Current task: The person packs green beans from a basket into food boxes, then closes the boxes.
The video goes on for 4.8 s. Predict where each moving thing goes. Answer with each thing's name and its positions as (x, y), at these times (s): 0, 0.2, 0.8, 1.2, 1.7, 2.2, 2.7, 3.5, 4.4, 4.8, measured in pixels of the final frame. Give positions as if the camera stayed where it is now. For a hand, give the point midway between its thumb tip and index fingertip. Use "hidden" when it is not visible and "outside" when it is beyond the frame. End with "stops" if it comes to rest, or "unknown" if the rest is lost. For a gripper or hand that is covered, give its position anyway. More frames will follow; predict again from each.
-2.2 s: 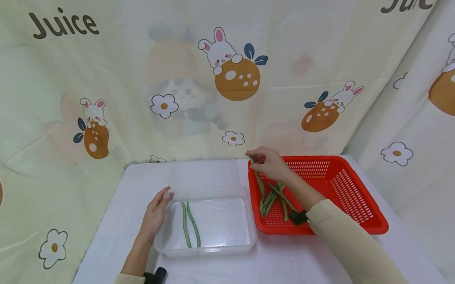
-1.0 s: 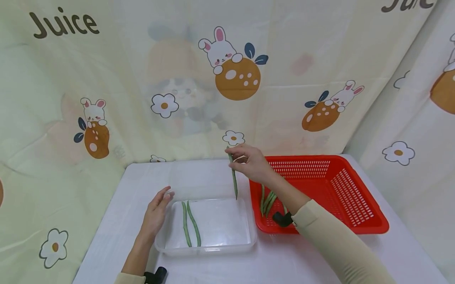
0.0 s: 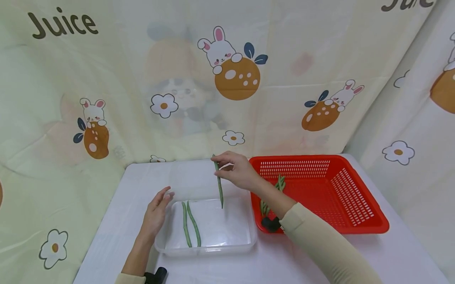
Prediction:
green bean: (220, 184) (215, 186) (206, 193) (202, 198) (198, 204) (194, 208) (192, 216) (192, 225) stops
right hand: (220, 166) (216, 168) (207, 175) (202, 179) (199, 184) (196, 189) (195, 197) (197, 206) (198, 195) (204, 186)

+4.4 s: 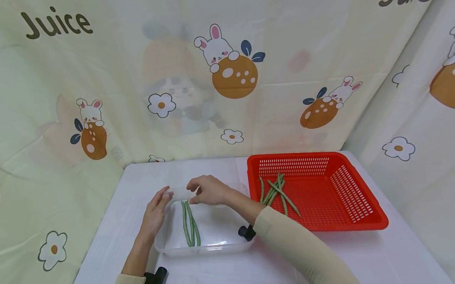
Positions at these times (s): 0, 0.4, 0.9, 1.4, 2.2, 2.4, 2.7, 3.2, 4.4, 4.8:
right hand: (197, 195) (202, 185) (211, 175) (220, 168) (235, 164) (237, 165) (241, 163) (248, 161) (263, 170) (269, 173)

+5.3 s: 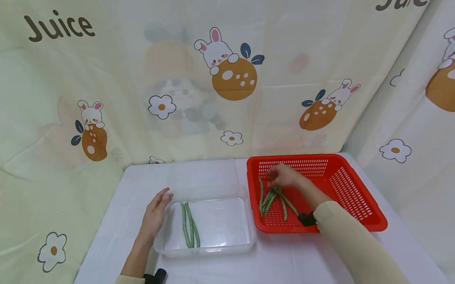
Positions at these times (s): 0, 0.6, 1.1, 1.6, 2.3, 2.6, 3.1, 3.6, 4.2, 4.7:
green bean: (284, 198) (284, 198) (284, 198) (276, 192) (265, 185) (259, 183) (249, 185) (237, 184) (224, 189) (213, 191)
right hand: (272, 179) (274, 185) (273, 183) (266, 175) (257, 165) (252, 161) (241, 161) (233, 162) (223, 169) (212, 171)

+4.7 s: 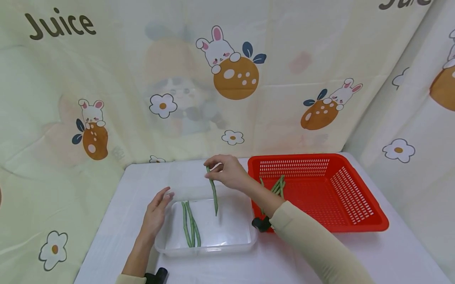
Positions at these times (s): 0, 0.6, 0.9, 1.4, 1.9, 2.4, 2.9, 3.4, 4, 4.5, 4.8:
green bean: (214, 190) (208, 199) (205, 203) (199, 211) (200, 218) (202, 222) (208, 222) stops
right hand: (213, 171) (207, 179) (204, 183) (199, 190) (201, 199) (201, 203) (202, 187) (216, 174) (229, 170) (244, 165) (250, 163)

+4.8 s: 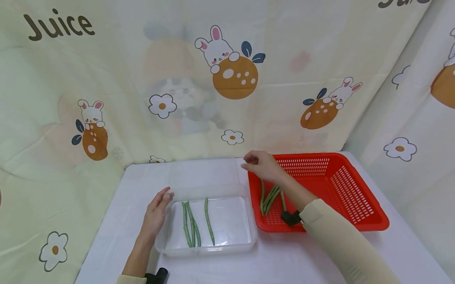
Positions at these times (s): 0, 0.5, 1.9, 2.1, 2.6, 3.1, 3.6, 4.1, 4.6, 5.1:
green bean: (263, 194) (263, 194) (262, 195) (262, 195) (262, 193) (263, 193) (261, 187) (260, 181) (255, 177) (249, 174)
right hand: (250, 163) (260, 166) (263, 184) (263, 183) (263, 178) (263, 177) (261, 169) (258, 162) (251, 157) (244, 154)

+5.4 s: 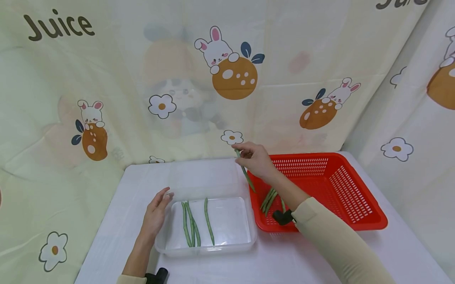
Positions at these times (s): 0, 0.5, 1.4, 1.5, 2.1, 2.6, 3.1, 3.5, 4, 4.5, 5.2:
green bean: (245, 173) (236, 175) (224, 181) (223, 182) (214, 184) (208, 188) (204, 193) (202, 198) (198, 206) (198, 207) (201, 222)
right hand: (240, 153) (234, 155) (223, 160) (222, 161) (214, 163) (210, 167) (205, 172) (203, 177) (200, 186) (199, 188) (203, 205)

